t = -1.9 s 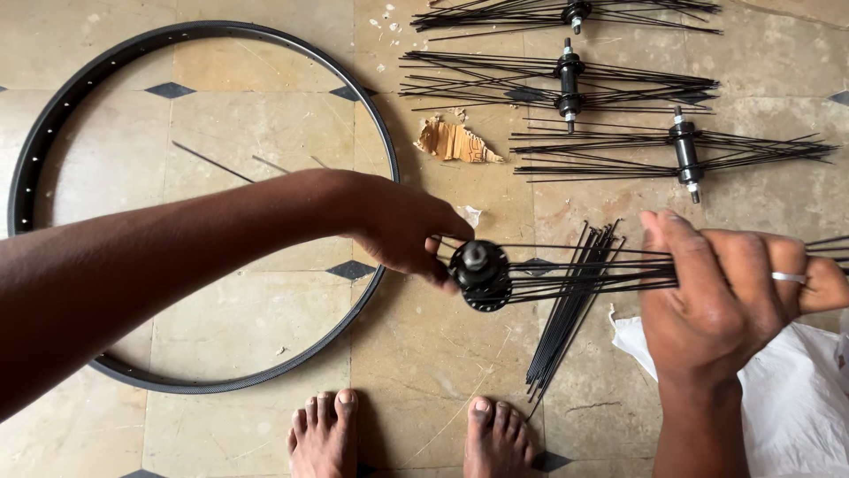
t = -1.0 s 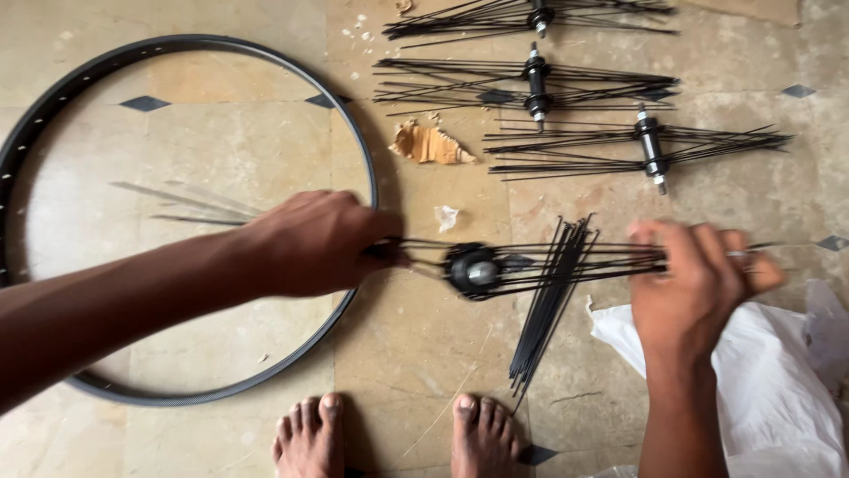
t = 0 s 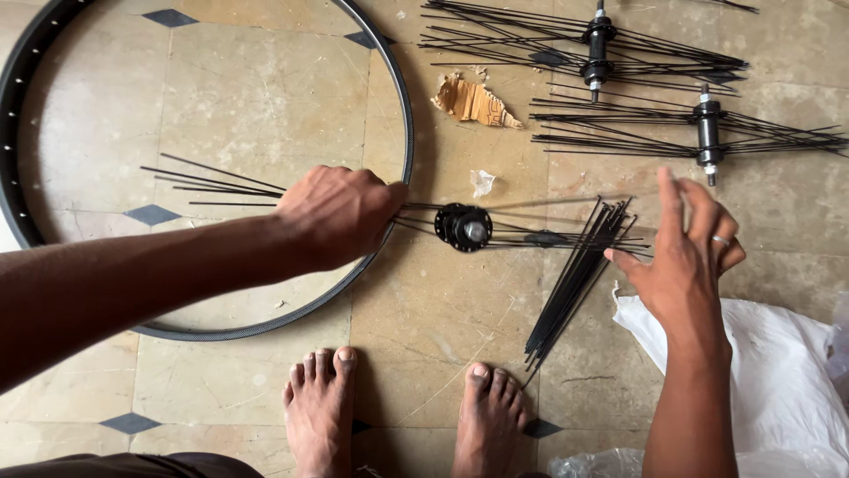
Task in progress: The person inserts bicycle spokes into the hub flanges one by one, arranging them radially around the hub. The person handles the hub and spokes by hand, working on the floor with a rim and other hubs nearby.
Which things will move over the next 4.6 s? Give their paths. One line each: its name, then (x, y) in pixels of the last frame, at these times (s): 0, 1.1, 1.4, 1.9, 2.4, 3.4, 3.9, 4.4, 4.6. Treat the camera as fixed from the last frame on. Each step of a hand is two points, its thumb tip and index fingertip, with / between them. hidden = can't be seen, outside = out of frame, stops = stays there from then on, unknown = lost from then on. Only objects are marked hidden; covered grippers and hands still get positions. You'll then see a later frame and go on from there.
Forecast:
black bicycle hub with spokes: (463, 227) (473, 188) (472, 186) (480, 189) (495, 197) (511, 213) (514, 224) stops
bundle of black spokes: (576, 281) (621, 286) (773, 293) (796, 237) (805, 240) (680, 217) (672, 215) (656, 225) (648, 211)
left hand: (381, 192)/(371, 217) (388, 189)/(377, 199) (386, 192)/(373, 201) (396, 187)/(384, 203) (408, 192)/(393, 209) (422, 213)/(408, 219) (420, 226)/(414, 227) (437, 231)/(421, 234) (434, 231)/(420, 232)
right hand: (613, 265)/(670, 182) (620, 274)/(620, 278) (774, 282)/(767, 284) (757, 251)/(745, 250) outside/(839, 331) (678, 205)/(716, 190) (634, 201)/(642, 196) (618, 224)/(629, 217) (634, 211)/(645, 195)

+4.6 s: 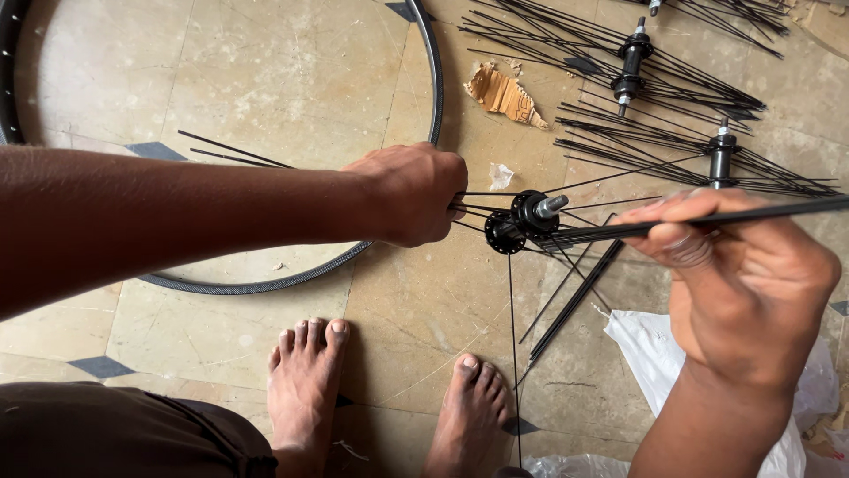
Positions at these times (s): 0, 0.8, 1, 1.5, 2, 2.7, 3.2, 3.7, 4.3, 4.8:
black bicycle hub with spokes: (523, 222) (523, 195) (529, 193) (527, 202) (529, 212) (540, 218) (535, 226) (549, 224) stops
bundle of black spokes: (703, 220) (694, 212) (703, 214) (705, 205) (735, 235) (742, 250) (739, 252) (728, 224) (744, 262) (748, 262)
left hand: (447, 218)/(432, 217) (433, 183)/(421, 201) (434, 179)/(426, 192) (433, 194)/(424, 202) (432, 205)/(428, 207) (442, 209)/(436, 211) (445, 221)/(436, 218) (455, 216)/(450, 215) (452, 223)/(448, 218) (458, 221)/(457, 217)
right hand: (659, 225)/(673, 211) (679, 218)/(682, 208) (682, 217)/(686, 210) (630, 222)/(646, 213) (694, 218)/(725, 198) (750, 239)/(784, 234) (714, 229)/(756, 234) (644, 222)/(671, 220) (720, 258)/(736, 251) (739, 248)/(768, 261)

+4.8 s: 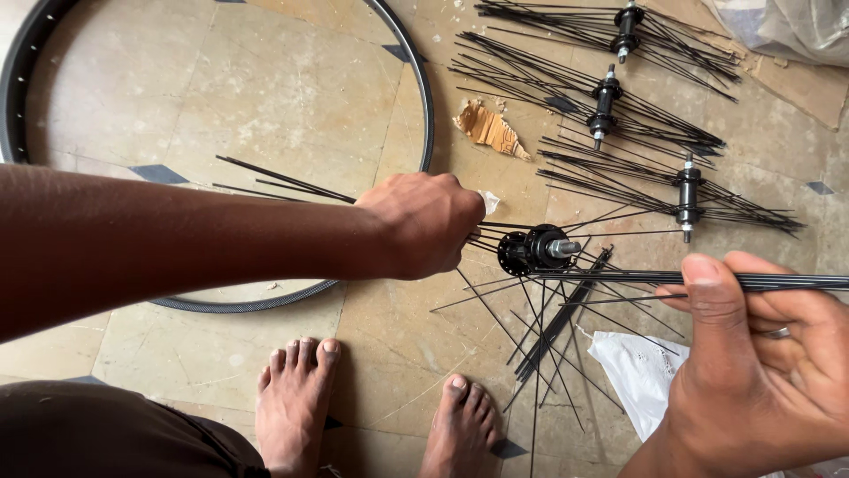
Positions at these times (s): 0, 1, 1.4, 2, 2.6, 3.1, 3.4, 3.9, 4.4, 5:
black bicycle hub with spokes: (535, 251) (542, 257) (532, 266) (542, 264) (540, 265) (545, 256) (553, 241) (541, 243) (546, 242) (523, 263)
bundle of black spokes: (710, 279) (722, 291) (719, 273) (726, 279) (725, 271) (717, 317) (719, 343) (723, 330) (721, 343) (726, 297)
left hand: (447, 243)/(446, 239) (456, 248)/(455, 237) (452, 254)/(444, 256) (455, 251)/(447, 253) (453, 247)/(444, 256) (458, 244)/(455, 247) (466, 245)/(463, 244) (467, 218)/(522, 206) (483, 238)/(532, 236) (474, 245)/(483, 243)
right hand: (701, 265)/(727, 278) (715, 295)/(735, 292) (680, 264)/(706, 251) (705, 277)/(733, 269) (692, 269)/(718, 268) (665, 313)/(676, 297) (655, 317)/(664, 305) (635, 282)/(678, 288) (634, 275)/(666, 281) (645, 260)/(686, 275)

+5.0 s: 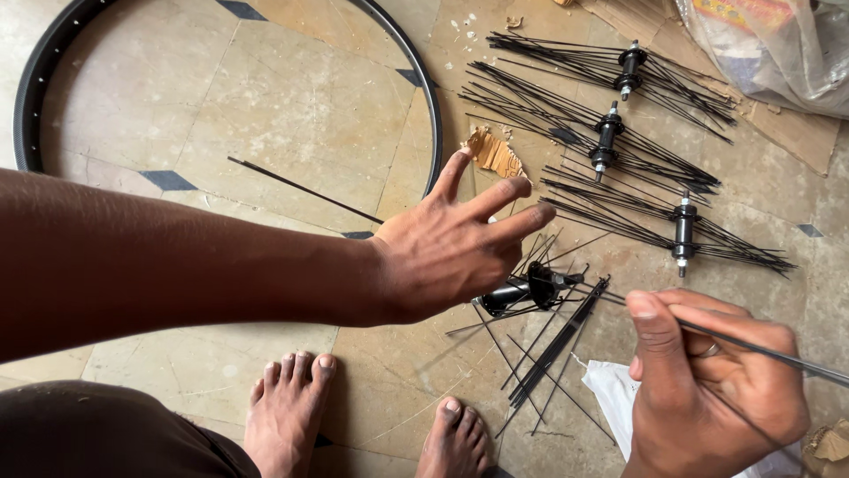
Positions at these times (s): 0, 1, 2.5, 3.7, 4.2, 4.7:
black bicycle hub with spokes: (523, 289) (529, 326) (531, 320) (516, 294) (506, 207) (485, 225)
bundle of black spokes: (723, 337) (717, 304) (656, 238) hidden hidden hidden
single black spoke: hidden hidden hidden hidden (512, 351) (547, 364)
left hand: (475, 269)/(484, 268) (479, 299)/(491, 288) (471, 308)/(496, 290) (489, 318)/(482, 281) (490, 245)/(469, 199) (477, 264)/(451, 214)
right hand: (644, 296)/(684, 313) (637, 290)/(663, 298) (562, 322)/(568, 302) (621, 402)/(627, 355) (509, 343)/(559, 290) (523, 369)/(565, 308)

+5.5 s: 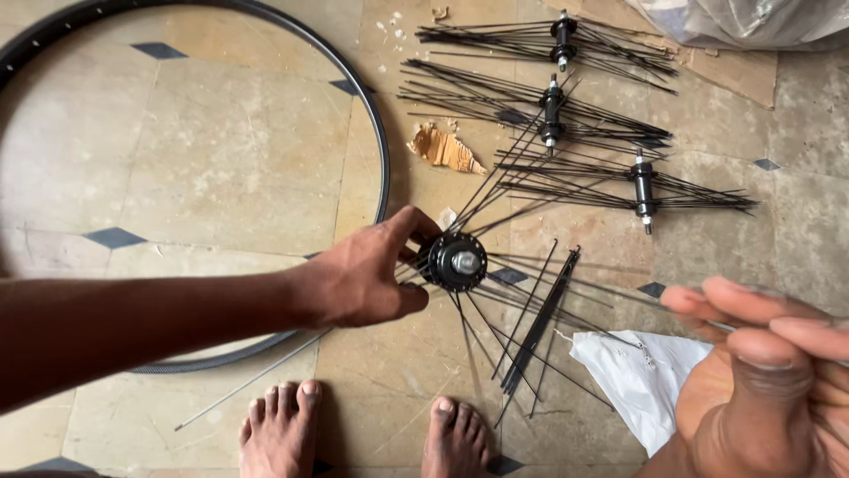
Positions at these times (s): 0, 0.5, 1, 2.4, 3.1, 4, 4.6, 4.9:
black bicycle hub with spokes: (455, 262) (450, 270) (455, 273) (448, 269) (376, 267) (422, 306) (434, 305) (436, 305)
small bundle of black spokes: (541, 320) (541, 320) (541, 320) (541, 320) (542, 321) (680, 342) (652, 311) (651, 317)
left hand: (421, 297)/(428, 233) (417, 303)/(428, 239) (420, 306)/(435, 245) (414, 302)/(431, 245) (344, 290)/(377, 240) (378, 325)/(420, 266) (394, 326)/(421, 270) (397, 326)/(425, 269)
right hand: (737, 345)/(799, 301) (792, 349)/(795, 311) unknown

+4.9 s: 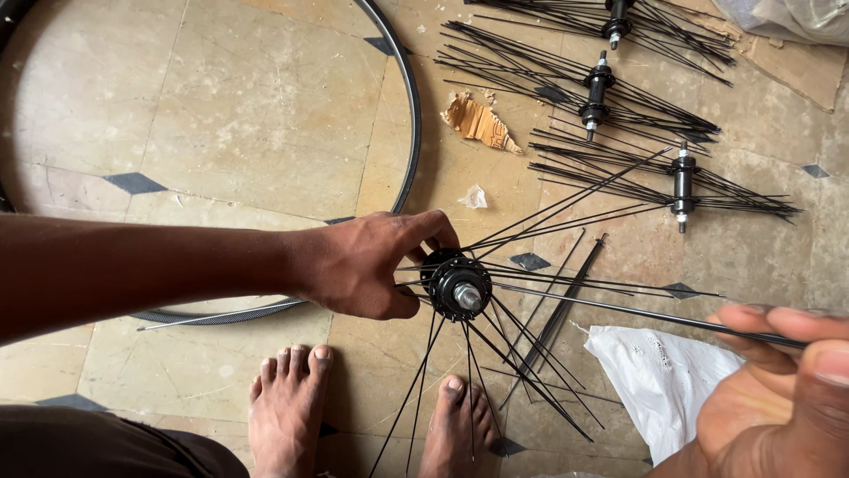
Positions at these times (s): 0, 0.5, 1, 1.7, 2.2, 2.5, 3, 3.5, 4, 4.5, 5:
black bicycle hub with spokes: (456, 285) (466, 286) (470, 292) (473, 279) (468, 273) (472, 282) (480, 285) (490, 223) (506, 224) stops
small bundle of black spokes: (696, 323) (692, 356) (690, 361) (616, 357) (638, 351) (639, 354) (617, 365) (720, 332) (698, 314) (696, 323) (704, 322)
left hand: (415, 303)/(448, 247) (421, 304)/(453, 255) (426, 308)/(455, 257) (430, 298)/(455, 250) (425, 291)/(450, 246) (429, 296)/(454, 250) (432, 301)/(460, 249) (448, 266)/(468, 214) (465, 262)/(473, 207) stops
right hand: (713, 331)/(725, 336) (667, 331)/(687, 340) (648, 332)/(667, 318) (685, 434)/(652, 388) (727, 396)/(649, 357) (681, 375)/(613, 345) (547, 321)/(571, 321) (770, 315)/(745, 295) (614, 281)/(625, 282) (611, 276)/(619, 276) (600, 273)/(611, 276)

